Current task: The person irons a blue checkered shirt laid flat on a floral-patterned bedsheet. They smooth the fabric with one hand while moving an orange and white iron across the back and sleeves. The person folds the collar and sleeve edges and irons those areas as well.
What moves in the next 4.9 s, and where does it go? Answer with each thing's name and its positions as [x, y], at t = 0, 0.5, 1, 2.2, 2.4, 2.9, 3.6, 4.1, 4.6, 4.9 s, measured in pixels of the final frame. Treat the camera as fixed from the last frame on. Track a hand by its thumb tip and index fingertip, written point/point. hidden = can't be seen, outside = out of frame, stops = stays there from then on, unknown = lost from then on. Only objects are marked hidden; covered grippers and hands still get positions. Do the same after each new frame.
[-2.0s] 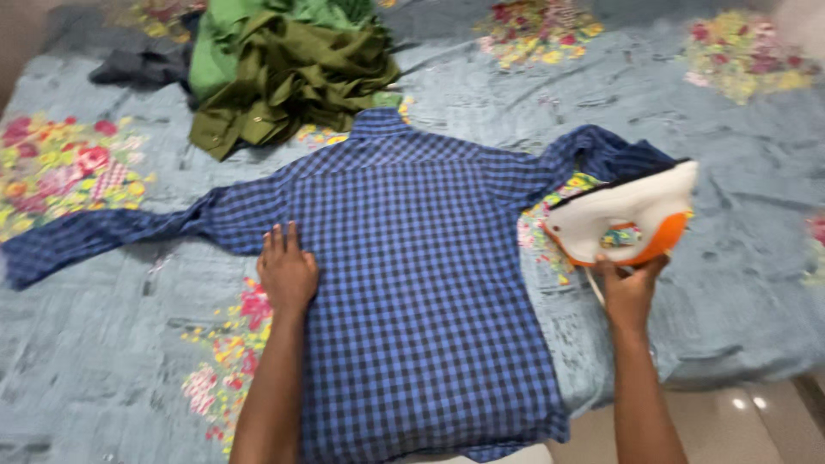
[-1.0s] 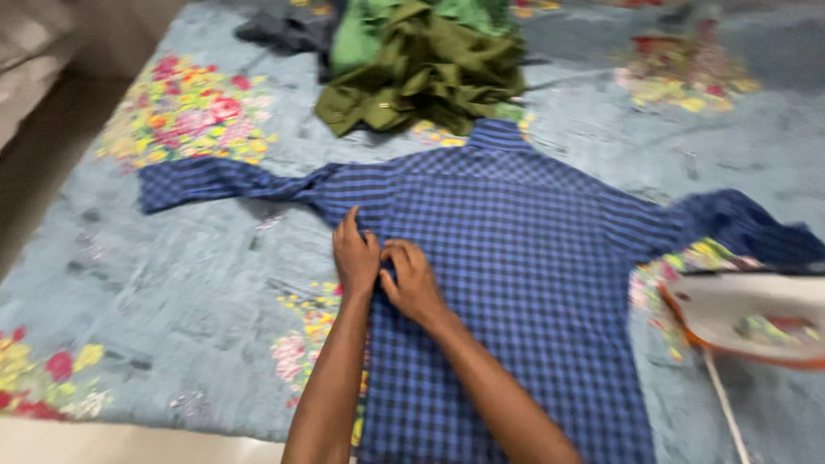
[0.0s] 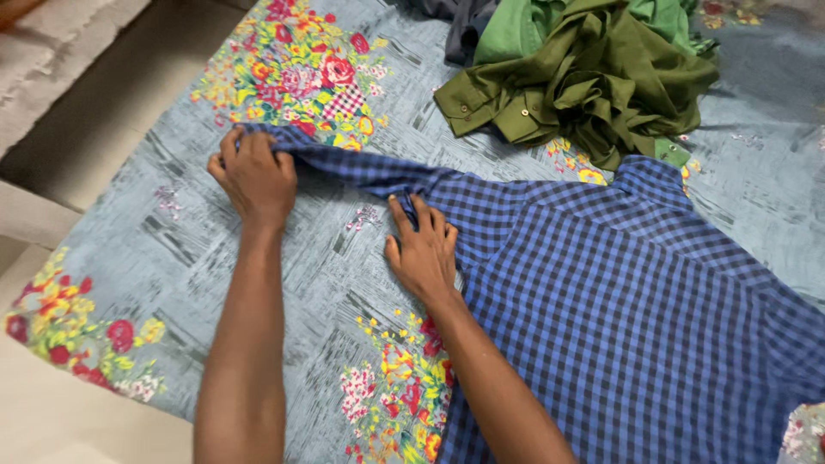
blue checkered shirt: [612, 335] [622, 388] [603, 392] [607, 373] [610, 366] [612, 363] [614, 360] [628, 370] [616, 367] [601, 357]
left hand: [280, 149]/[271, 140] [368, 152]/[365, 164] [523, 200]/[506, 179] [507, 281]/[510, 251] [566, 272]/[572, 240] [575, 284]/[573, 230] [572, 278]/[570, 228] [646, 277]/[628, 246] [624, 268]/[599, 240] [596, 248]/[585, 229]
right hand: [389, 242]/[394, 199] [383, 302]/[433, 216] [716, 269]/[695, 251] [760, 311]/[793, 299] [616, 274]/[624, 251] [685, 289]/[715, 261] [674, 213]/[682, 209] [665, 323]/[664, 307] [635, 287]/[650, 272] [683, 281]/[671, 275]

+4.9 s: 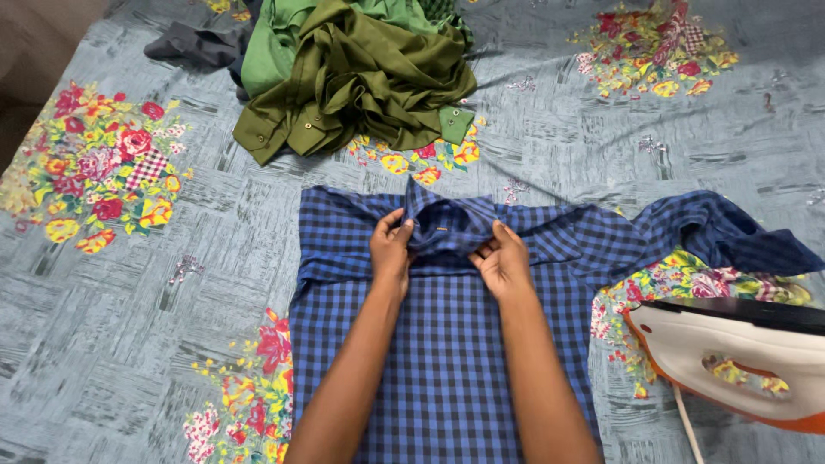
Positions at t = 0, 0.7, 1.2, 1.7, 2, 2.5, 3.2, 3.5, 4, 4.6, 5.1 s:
blue checkered shirt: [445, 312] [448, 311] [449, 311] [448, 311] [450, 312] [447, 308] [448, 295] [443, 306] [443, 305] [450, 310] [450, 310]
left hand: [412, 221]/[403, 208] [422, 234]/[422, 229] [399, 210]/[412, 213] [454, 229]/[439, 203] [443, 245]/[445, 242] [427, 233]/[416, 219] [422, 156]/[394, 135] [424, 161]/[407, 142] [417, 173]/[424, 138] [421, 169]/[423, 149] [435, 205]/[427, 170]
right hand: [498, 223]/[490, 221] [475, 246]/[482, 238] [504, 220]/[492, 220] [502, 211]/[499, 211] [503, 202]/[516, 200] [486, 202]/[499, 188] [484, 163]/[509, 148] [477, 164]/[481, 149] [478, 177]/[475, 139] [479, 180]/[472, 156] [461, 224]/[476, 191]

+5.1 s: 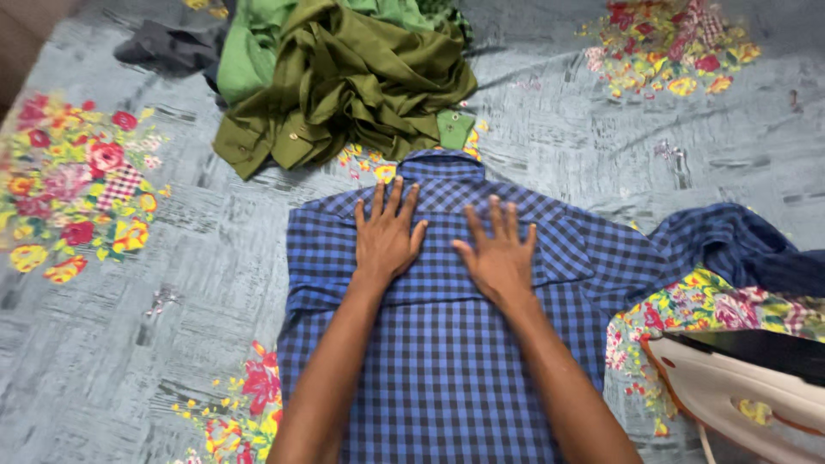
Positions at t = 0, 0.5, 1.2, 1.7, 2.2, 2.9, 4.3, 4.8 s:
orange and white iron: [745, 394] [745, 394] [745, 394] [757, 333] [449, 286] [421, 288] [572, 281] [522, 202]
left hand: [426, 224]/[416, 186] [407, 274]/[399, 238] outside/[777, 453] [774, 427]/[765, 370] [396, 258]/[397, 248] [361, 263]/[340, 226] [364, 268]/[338, 226] [436, 183]/[431, 149]
right hand: [454, 245]/[469, 207] [469, 265]/[484, 225] outside [743, 404]/[787, 388] [463, 280]/[472, 221] [425, 261]/[414, 211] [572, 246]/[590, 194] [527, 170]/[532, 119]

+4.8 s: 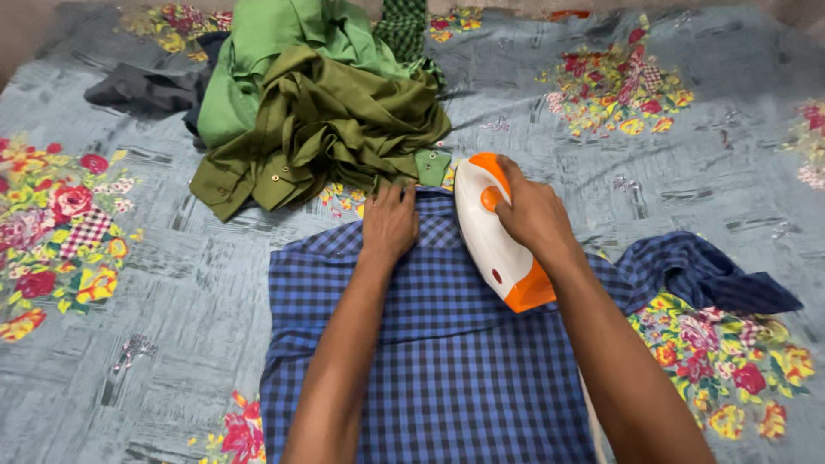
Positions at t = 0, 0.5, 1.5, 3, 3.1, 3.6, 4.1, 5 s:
orange and white iron: [500, 232] [460, 231] [502, 244] [393, 347] [382, 348] [378, 330] [388, 340] [441, 316]
left hand: [417, 214]/[410, 181] [415, 217]/[411, 205] [413, 215]/[405, 190] [329, 310]/[311, 273] [331, 313]/[313, 274] stops
right hand: [503, 202]/[506, 154] [462, 203]/[452, 159] [509, 215]/[504, 173] [399, 322]/[368, 275] [382, 320]/[354, 271] [381, 305]/[355, 260] [399, 316]/[376, 265] [449, 292]/[439, 241]

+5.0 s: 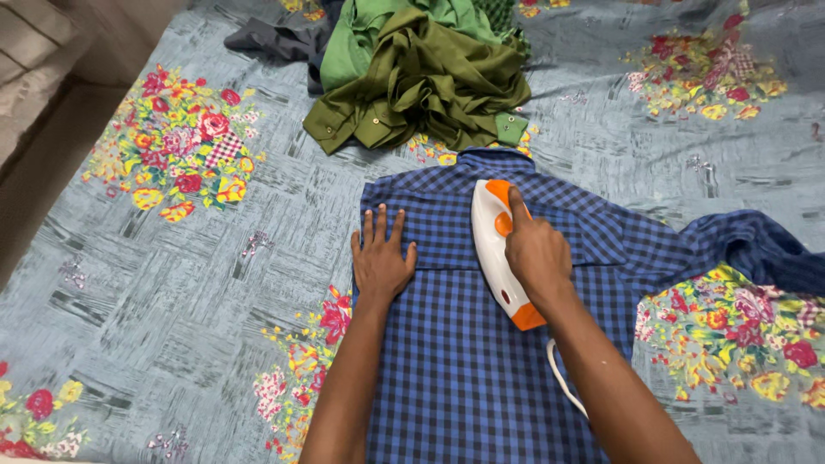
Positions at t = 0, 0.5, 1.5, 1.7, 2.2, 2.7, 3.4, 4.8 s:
orange and white iron: [508, 253] [541, 258] [628, 270] [602, 265] [445, 268] [443, 248] [471, 269] [577, 268]
left hand: [412, 244]/[401, 210] [412, 242]/[401, 207] [411, 243]/[399, 208] [399, 239]/[399, 208] [390, 239]/[386, 211] [395, 239]/[389, 208] [404, 244]/[400, 208] [521, 237]/[521, 207]
right hand: [519, 233]/[516, 189] [558, 236]/[554, 193] [642, 248]/[655, 203] [608, 244]/[618, 195] [449, 249]/[432, 203] [450, 230]/[432, 186] [483, 248]/[468, 206] [591, 246]/[590, 201]

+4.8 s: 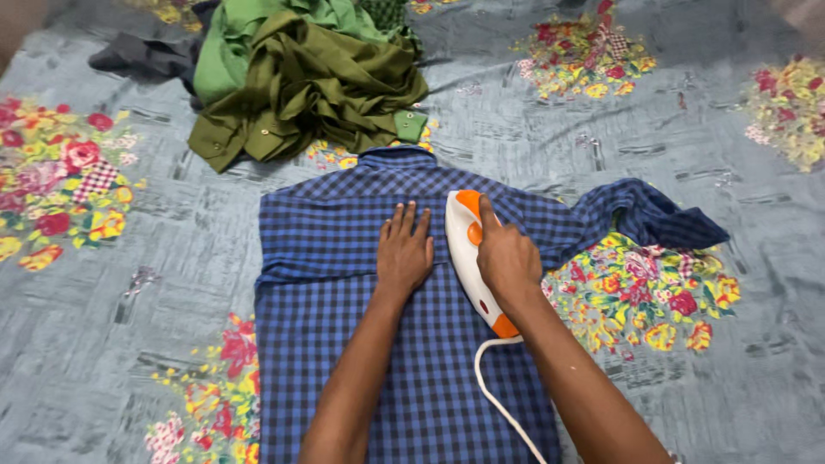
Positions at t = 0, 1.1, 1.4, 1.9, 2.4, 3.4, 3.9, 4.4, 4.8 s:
orange and white iron: [482, 263] [455, 269] [408, 265] [426, 240] [416, 253] [367, 252] [365, 265] [358, 276] [341, 268]
left hand: [431, 239]/[427, 208] [323, 262]/[312, 236] [317, 273]/[308, 244] [312, 275]/[306, 244] [312, 273]/[305, 244] [310, 274]/[294, 241] [310, 273]/[279, 242] [299, 271]/[272, 245] [296, 272]/[273, 243]
right hand: [491, 240]/[484, 196] [454, 258]/[442, 220] [402, 251]/[386, 231] [423, 230]/[405, 218] [413, 238]/[399, 226] [357, 228]/[347, 207] [354, 235]/[350, 215] [345, 251]/[336, 225] [329, 237]/[323, 210]

